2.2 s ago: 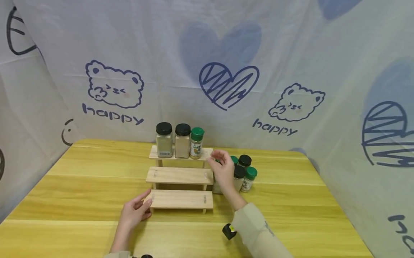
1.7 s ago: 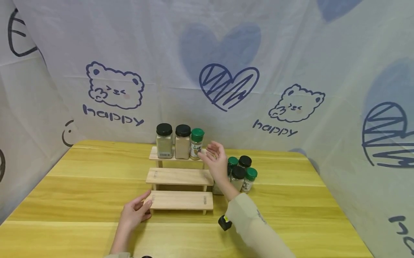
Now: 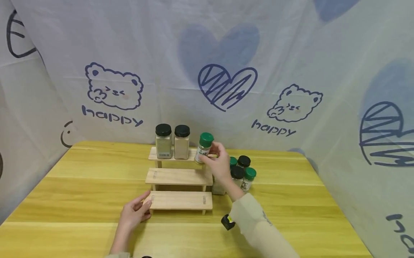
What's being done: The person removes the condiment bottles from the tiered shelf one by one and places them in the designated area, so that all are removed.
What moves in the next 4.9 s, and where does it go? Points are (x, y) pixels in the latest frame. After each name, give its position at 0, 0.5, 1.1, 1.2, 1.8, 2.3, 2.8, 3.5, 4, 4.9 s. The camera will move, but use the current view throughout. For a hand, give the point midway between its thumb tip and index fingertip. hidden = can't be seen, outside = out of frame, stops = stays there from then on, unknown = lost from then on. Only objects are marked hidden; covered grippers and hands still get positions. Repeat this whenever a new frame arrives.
small green-capped spice bottle: (204, 148) (213, 157) (219, 170) (220, 173) (222, 185) (222, 190) stops
right hand: (203, 148) (210, 157) (217, 170) (218, 172) (220, 184) (220, 188) (218, 190) (220, 190) (223, 192) (214, 191)

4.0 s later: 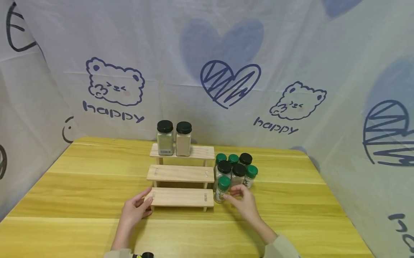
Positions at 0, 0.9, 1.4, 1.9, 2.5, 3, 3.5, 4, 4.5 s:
right hand: (225, 189) (216, 189) (209, 183) (203, 172) (198, 155) (191, 144) (187, 138) stops

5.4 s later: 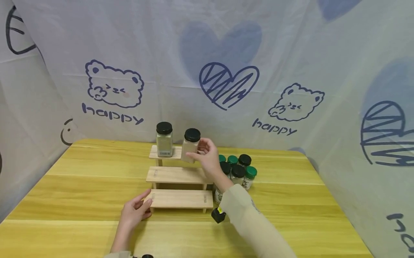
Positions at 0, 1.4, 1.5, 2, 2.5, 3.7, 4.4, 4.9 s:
black-capped jar of pinkish-beige powder: (190, 145) (201, 170) (201, 172) (204, 184) (205, 194) (225, 205) (238, 201) (239, 194)
right hand: (191, 145) (202, 169) (202, 171) (203, 182) (205, 191) (223, 202) (235, 197) (238, 190)

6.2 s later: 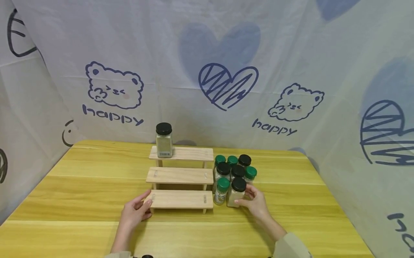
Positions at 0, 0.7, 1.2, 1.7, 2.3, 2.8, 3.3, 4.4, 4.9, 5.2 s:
right hand: (235, 189) (238, 187) (243, 192) (238, 194) (226, 195) (216, 195) (205, 190) (181, 166) (177, 152) (175, 145)

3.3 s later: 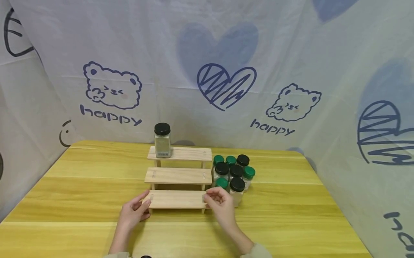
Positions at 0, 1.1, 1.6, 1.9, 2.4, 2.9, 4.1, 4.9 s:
black-capped jar of greenish powder: (162, 140) (162, 140) (162, 140) (162, 140) (162, 140) (163, 141) (165, 142) (175, 152)
right hand: (204, 190) (180, 166) (176, 152) (173, 145) (169, 139) (167, 138) (168, 142) (177, 153)

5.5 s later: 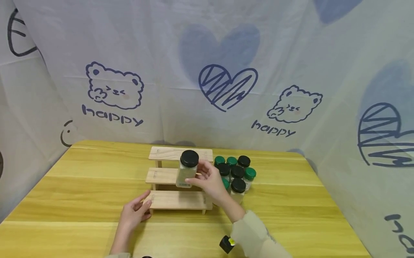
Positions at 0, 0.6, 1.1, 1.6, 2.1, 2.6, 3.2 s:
black-capped jar of greenish powder: (187, 169) (199, 183) (212, 194) (225, 202) (240, 206) (253, 201) (250, 192)
right hand: (189, 168) (200, 182) (212, 192) (224, 199) (238, 204) (251, 198) (247, 190)

